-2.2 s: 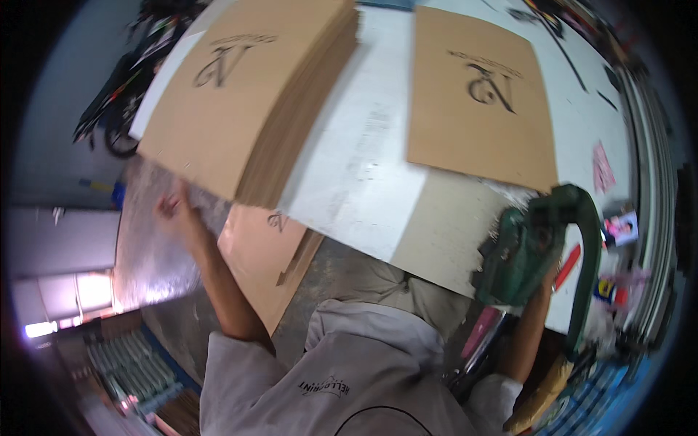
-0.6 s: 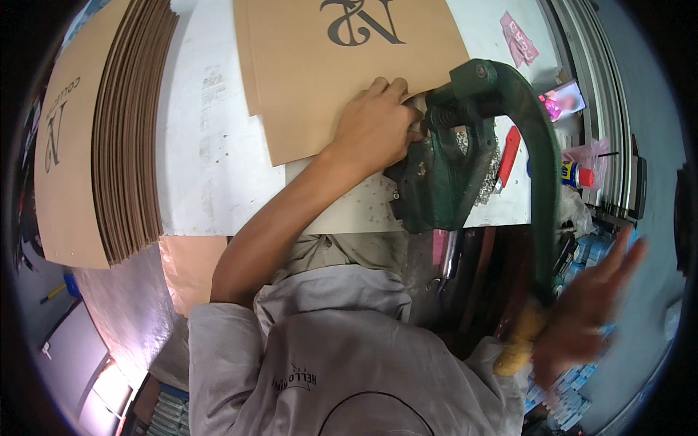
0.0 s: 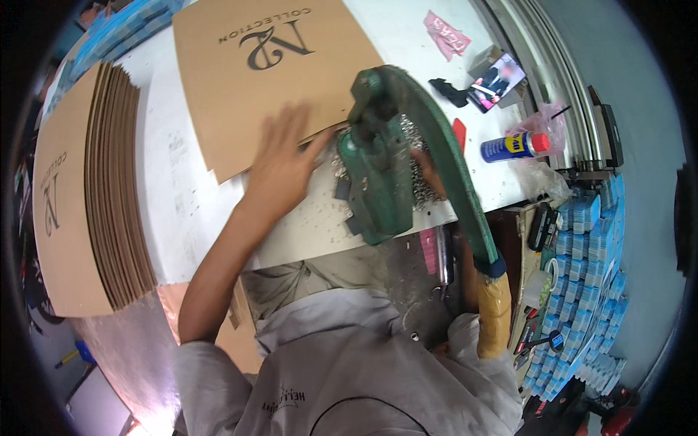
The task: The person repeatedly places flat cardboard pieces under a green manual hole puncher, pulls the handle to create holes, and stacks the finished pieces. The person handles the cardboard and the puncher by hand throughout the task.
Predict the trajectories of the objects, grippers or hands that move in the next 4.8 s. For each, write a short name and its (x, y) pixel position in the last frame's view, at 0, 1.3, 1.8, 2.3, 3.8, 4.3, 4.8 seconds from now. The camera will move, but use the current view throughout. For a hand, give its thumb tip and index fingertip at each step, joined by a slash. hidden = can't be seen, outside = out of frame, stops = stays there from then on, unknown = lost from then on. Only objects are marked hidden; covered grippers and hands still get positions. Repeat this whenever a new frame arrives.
brown paper bag with logo: (278, 71) (284, 69) (286, 72) (331, 68) (315, 46) (242, 56) (269, 67)
left hand: (312, 159)/(325, 127) (276, 147)/(303, 116) (268, 148)/(302, 116) (326, 146)/(340, 126) (293, 117)/(301, 104) (284, 114)/(276, 107) (270, 139)/(264, 108)
right hand: (424, 150)/(420, 132) (395, 133)/(394, 130) (373, 146)/(370, 132) (406, 124)/(392, 121) (437, 156)/(438, 140) (402, 162)/(402, 155) (402, 161)/(402, 152)

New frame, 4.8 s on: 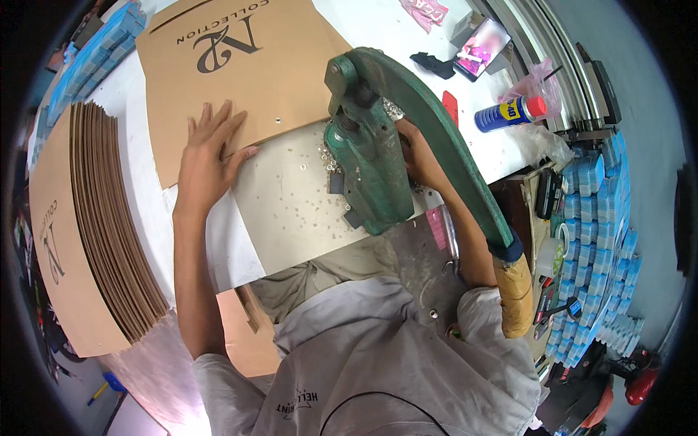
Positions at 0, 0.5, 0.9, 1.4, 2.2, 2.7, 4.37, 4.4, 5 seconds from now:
brown paper bag with logo: (240, 71) (235, 72) (239, 69) (243, 79) (246, 83) (240, 86) (252, 102) (247, 96) (248, 78)
left hand: (252, 145)/(240, 115) (276, 135)/(263, 104) (283, 124)/(276, 95) (277, 125)/(286, 102) (276, 135)/(301, 113) (282, 117)/(300, 101) (328, 144)/(327, 126) (325, 137)/(325, 119) (272, 165)/(280, 132)
right hand: (392, 143)/(390, 134) (389, 142)/(391, 130) (384, 131)/(385, 119) (398, 135)/(396, 126) (387, 135)/(387, 124) (361, 136)/(367, 122) (482, 125)/(470, 103) (471, 115)/(462, 99) (415, 139)/(415, 133)

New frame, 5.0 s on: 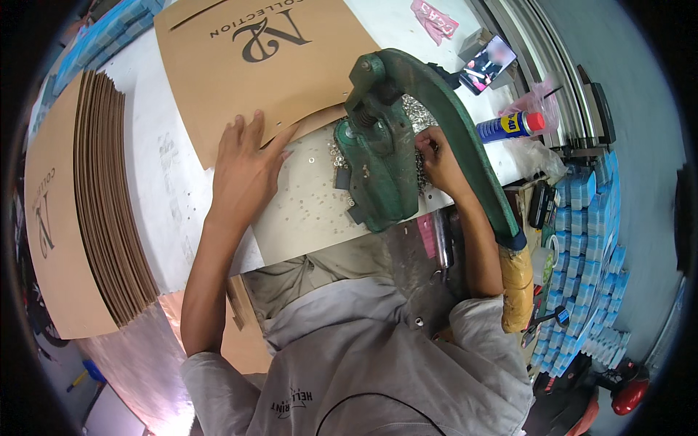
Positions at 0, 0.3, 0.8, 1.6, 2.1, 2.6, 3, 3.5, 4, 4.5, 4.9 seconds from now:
brown paper bag with logo: (267, 65) (270, 61) (272, 70) (319, 64) (318, 72) (308, 62) (73, 90) (56, 236) (58, 222) stops
brown paper bag with logo: hidden hidden hidden (205, 114) (205, 114) (205, 114) (205, 114) (205, 114) (205, 114) (255, 63) (272, 87)
left hand: (280, 154)/(293, 122) (273, 142)/(307, 108) (269, 141)/(300, 109) (335, 132)/(341, 115) (346, 140)/(340, 124) (327, 129)/(328, 114) (66, 201)/(71, 186) (92, 338)/(93, 334) (194, 233)/(177, 237) (305, 104)/(305, 83) (335, 133)/(341, 118)
right hand: (419, 143)/(420, 138) (422, 140)/(420, 132) (379, 130)/(379, 119) (378, 120)/(378, 113) (506, 160)/(491, 122) (535, 261)/(499, 177) (416, 157)/(411, 146) (409, 134)/(407, 127) (380, 130)/(375, 120) (393, 120)/(392, 118) (384, 117)/(380, 119)

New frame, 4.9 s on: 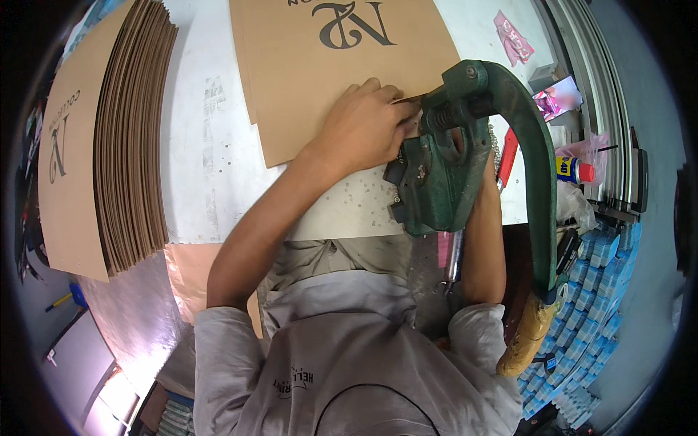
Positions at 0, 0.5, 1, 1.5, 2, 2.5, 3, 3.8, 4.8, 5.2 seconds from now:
brown paper bag with logo: (349, 60) (347, 70) (337, 77) (341, 58) (341, 63) (343, 62) (391, 59) (391, 63) (317, 54) (324, 36)
green press lever with yellow-wrapped handle: (543, 191) (543, 191) (533, 209) (548, 195) (548, 195) (548, 195) (548, 195) (533, 199) (549, 192) (549, 192)
left hand: (398, 124)/(408, 112) (412, 135)/(409, 118) (398, 141)/(402, 123) (350, 142)/(370, 111) (325, 120)/(333, 92) (312, 120)/(337, 102) (399, 131)/(406, 114) (394, 125)/(400, 110) (316, 103)/(304, 80) (324, 100)/(310, 77)
right hand: (446, 123)/(442, 123) (512, 146)/(500, 145) (530, 359)/(528, 257) (478, 153)/(480, 147) (457, 140)/(461, 127) (436, 136)/(436, 125) (454, 127)/(448, 127) (566, 279)/(560, 188) (483, 150)/(484, 145) (475, 144)/(477, 142)

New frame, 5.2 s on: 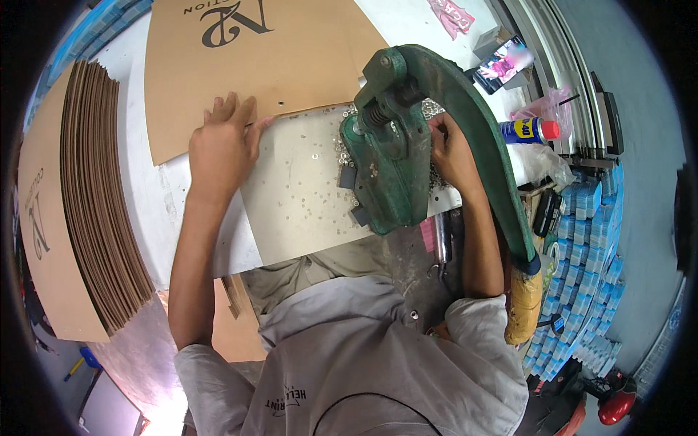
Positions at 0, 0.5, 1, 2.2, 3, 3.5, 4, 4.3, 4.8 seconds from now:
brown paper bag with logo: (249, 60) (257, 62) (260, 62) (277, 99) (272, 74) (269, 76) (303, 66) (316, 69) (302, 74)
left hand: (264, 121)/(247, 101) (272, 113)/(272, 103) (283, 108)/(308, 83) (354, 135)/(349, 122) (328, 128)/(338, 104) (272, 147)/(298, 109) (330, 127)/(334, 112) (358, 137)/(352, 121) (357, 135)/(350, 122)
right hand: (428, 127)/(429, 125) (384, 130)/(386, 108) (388, 135)/(389, 115) (453, 116)/(445, 105) (455, 125)/(452, 121) (399, 126)/(402, 114) (402, 106)/(391, 107) (402, 115)/(396, 118) (553, 159)/(549, 108)

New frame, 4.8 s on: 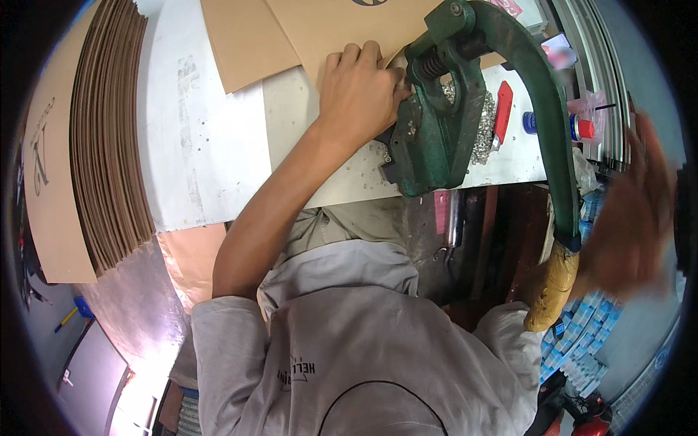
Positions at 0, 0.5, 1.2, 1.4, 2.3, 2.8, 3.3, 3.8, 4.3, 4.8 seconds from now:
brown paper bag with logo: (354, 24) outside (50, 158) (57, 151) (58, 169) stops
red utility knife: (502, 114) (502, 114) (502, 114) (502, 114) (512, 116) (532, 116) (501, 105) (499, 105) (506, 108) (525, 120)
left hand: (403, 92)/(397, 78) (366, 57)/(371, 45) (57, 279)/(56, 270) (68, 282)/(71, 286) (360, 137)/(359, 117) stops
right hand: (599, 149)/(600, 103) (582, 155)/(559, 94) (471, 116)/(470, 109) (472, 110)/(470, 103) (506, 124)/(513, 129) (515, 111)/(517, 90) (477, 103)/(475, 83) (478, 98)/(474, 83) (495, 100)/(486, 84) (517, 110)/(525, 129)

